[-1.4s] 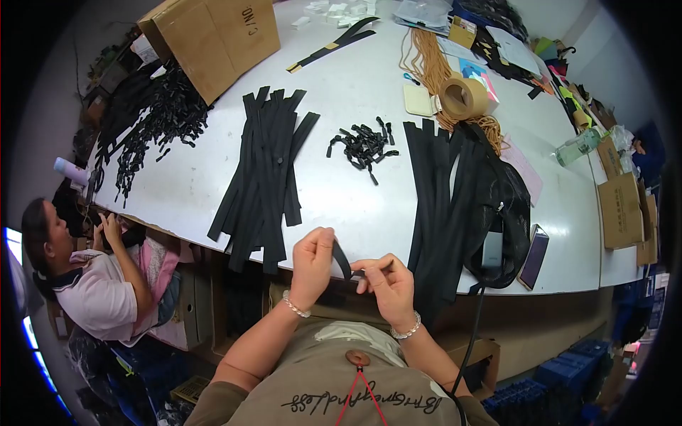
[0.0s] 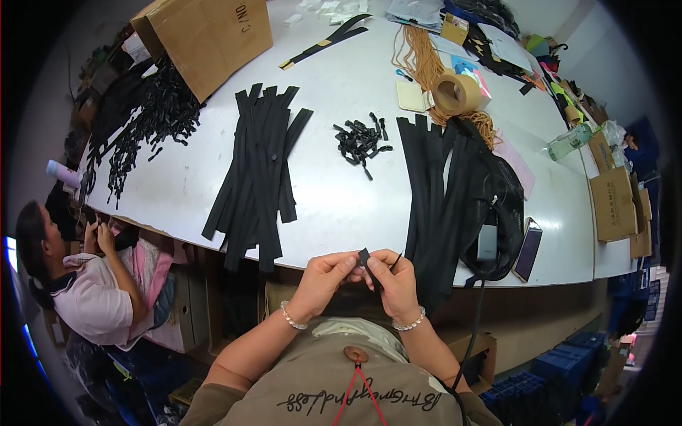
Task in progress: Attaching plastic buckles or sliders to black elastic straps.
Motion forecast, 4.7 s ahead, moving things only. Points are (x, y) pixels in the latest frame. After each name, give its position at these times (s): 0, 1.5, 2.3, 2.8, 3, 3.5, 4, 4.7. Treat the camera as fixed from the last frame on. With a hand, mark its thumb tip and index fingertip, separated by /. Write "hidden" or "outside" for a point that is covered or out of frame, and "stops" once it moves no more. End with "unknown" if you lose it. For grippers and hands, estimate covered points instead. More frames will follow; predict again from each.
black zipper strap: (373, 281) (375, 310) (373, 308) (348, 293) (338, 293) (342, 300) (342, 303) (342, 307)
black zipper slider: (359, 259) (360, 273) (367, 271) (354, 263) (344, 254) (348, 264) (350, 271) (351, 278)
left hand: (353, 263)/(363, 258) (356, 279)/(367, 265) (358, 280)/(367, 263) (348, 264)/(358, 258) (336, 255)/(347, 249) (341, 263)/(351, 259) (346, 269)/(352, 269) (347, 276)/(354, 274)
right hand: (372, 260)/(366, 262) (370, 281)/(369, 291) (374, 278)/(369, 286) (362, 289)/(365, 279) (360, 301)/(357, 290) (365, 279)/(363, 291) (359, 284)/(368, 295) (358, 285)/(366, 295)

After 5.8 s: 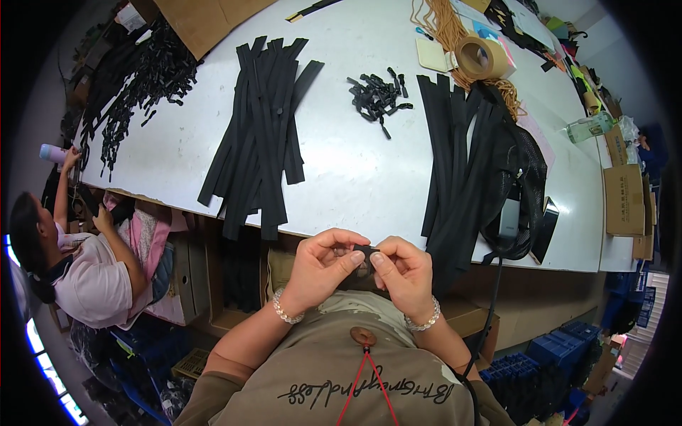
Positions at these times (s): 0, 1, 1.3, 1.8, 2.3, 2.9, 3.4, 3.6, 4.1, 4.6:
left hand: (362, 260)/(367, 245) (356, 252)/(364, 244) (358, 258)/(362, 251) (359, 265)/(364, 257) (365, 264)/(368, 243) (363, 265)/(360, 251) (363, 261)/(360, 249) (361, 267)/(361, 259) (366, 267)/(365, 261) (360, 261)/(360, 255)
right hand: (376, 257)/(375, 261) (370, 260)/(371, 266) (371, 263)/(375, 271) (372, 263)/(373, 267) (378, 257)/(375, 258) (373, 262)/(368, 247) (375, 261)/(371, 248) (372, 263)/(372, 251) (376, 259)/(372, 247) (373, 261)/(371, 256)

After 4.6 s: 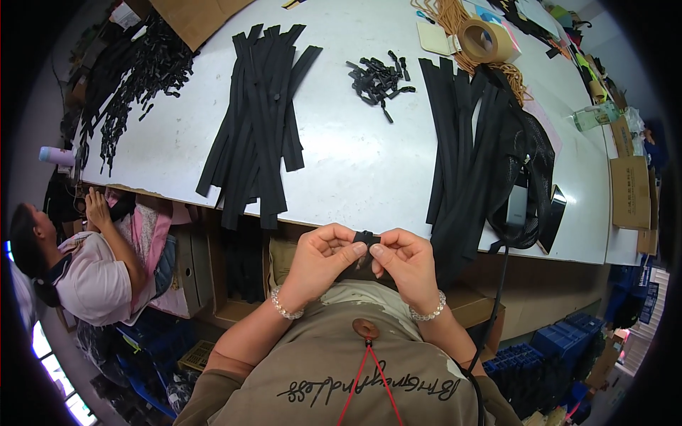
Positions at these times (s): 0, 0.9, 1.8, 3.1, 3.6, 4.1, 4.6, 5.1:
black zipper strap: (360, 271) (357, 269) (355, 271) (360, 271) (364, 258) (379, 252) (379, 259) (366, 260)
black zipper slider: (367, 236) (365, 237) (364, 241) (380, 241) (382, 231) (377, 212) (371, 209) (365, 260)
left hand: (363, 249)/(362, 243) (356, 246)/(357, 243) (356, 239)/(358, 239) (373, 245)/(377, 233) (385, 226)/(381, 227) (391, 193)/(382, 203) (383, 188)/(380, 206) (361, 179)/(364, 194)
right hand: (376, 249)/(374, 244) (375, 244)/(373, 242) (373, 243)/(373, 242) (381, 250)/(372, 216) (381, 235)/(379, 236) (389, 214)/(377, 212) (379, 224)/(369, 222) (374, 268)/(366, 261)

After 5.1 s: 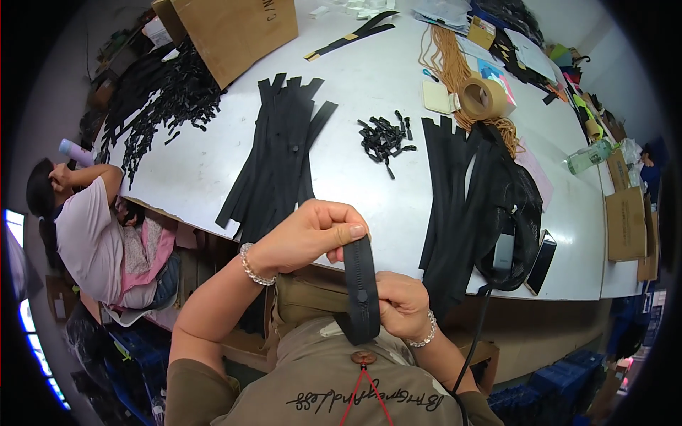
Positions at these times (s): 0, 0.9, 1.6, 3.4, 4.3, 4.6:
black zipper strap: (362, 296) (362, 256) (305, 185) (290, 171) stops
black zipper slider: (361, 295) (362, 263) hidden hidden hidden hidden
black zipper strap: hidden hidden hidden (359, 277) (370, 298) (367, 293)
left hand: (362, 228)/(364, 241) (359, 202)/(367, 213) (297, 126)/(311, 140) (374, 250)/(389, 250) (380, 258)/(376, 279) (364, 235)/(374, 260)
right hand: (368, 302)/(362, 296) (370, 271)/(361, 268) (341, 267)/(329, 257) (428, 260)/(429, 258) (387, 266)/(389, 270) (399, 263)/(395, 262)

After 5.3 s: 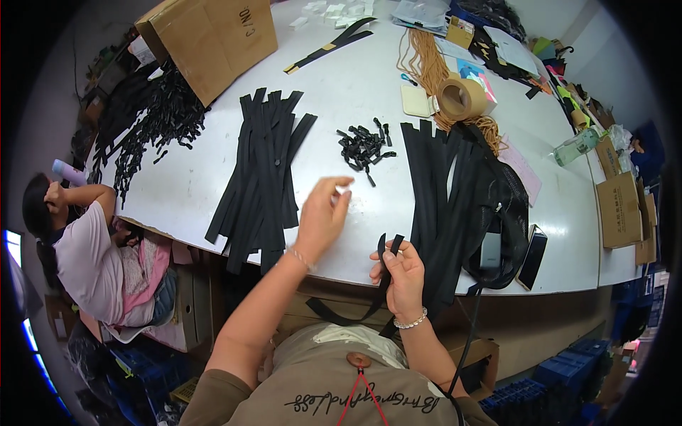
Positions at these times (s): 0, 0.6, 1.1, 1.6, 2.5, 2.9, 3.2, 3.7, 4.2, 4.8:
black zipper strap: (378, 300) (381, 302) (386, 307) (384, 316) (387, 320) (387, 321) (386, 320) (385, 321) (386, 319) (379, 319)
black zipper slider: hidden (341, 171) (359, 229) (366, 261) (366, 267) (369, 272) (369, 273) (370, 274) (372, 281) (367, 274)
left hand: (349, 194)/(349, 184) (341, 172)/(339, 164) (361, 230)/(366, 220) (366, 269)/(372, 256) (360, 272)/(363, 262) (363, 276)/(366, 266) (363, 280)/(367, 266) (364, 280)/(369, 264) (363, 286)/(371, 274) (358, 279)/(369, 266)
right hand: (388, 254)/(388, 247) (387, 254)/(387, 246) (385, 256)/(382, 255) (381, 269)/(378, 266) (380, 284)/(376, 289) (379, 283)/(379, 293) (379, 285)/(379, 293) (376, 283)/(373, 292) (380, 289)/(380, 299) (375, 281)/(370, 288)

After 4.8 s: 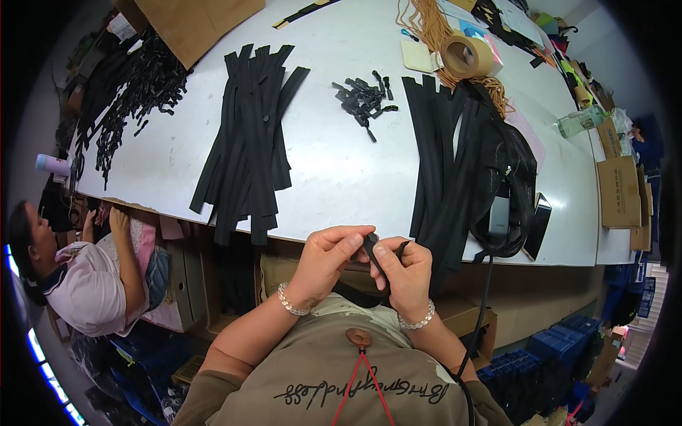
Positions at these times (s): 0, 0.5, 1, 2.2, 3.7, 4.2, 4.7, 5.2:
black zipper strap: (385, 290) (386, 291) (384, 291) (380, 292) (368, 285) stops
black zipper slider: (371, 239) (367, 237) (370, 241) (370, 241) (368, 249) stops
left hand: (360, 244)/(372, 229) (361, 241)/(366, 230) (362, 249)/(364, 237) (360, 248)/(367, 238) (362, 242)/(369, 242) (360, 245)/(367, 248) (355, 249)/(365, 245) (357, 265)/(363, 242)
right hand: (380, 246)/(374, 254) (378, 254)/(377, 267) (378, 251)/(375, 264) (374, 251)/(372, 257) (375, 259)/(381, 268) (373, 260)/(379, 264) (377, 256)/(376, 262) (377, 260)/(375, 256)

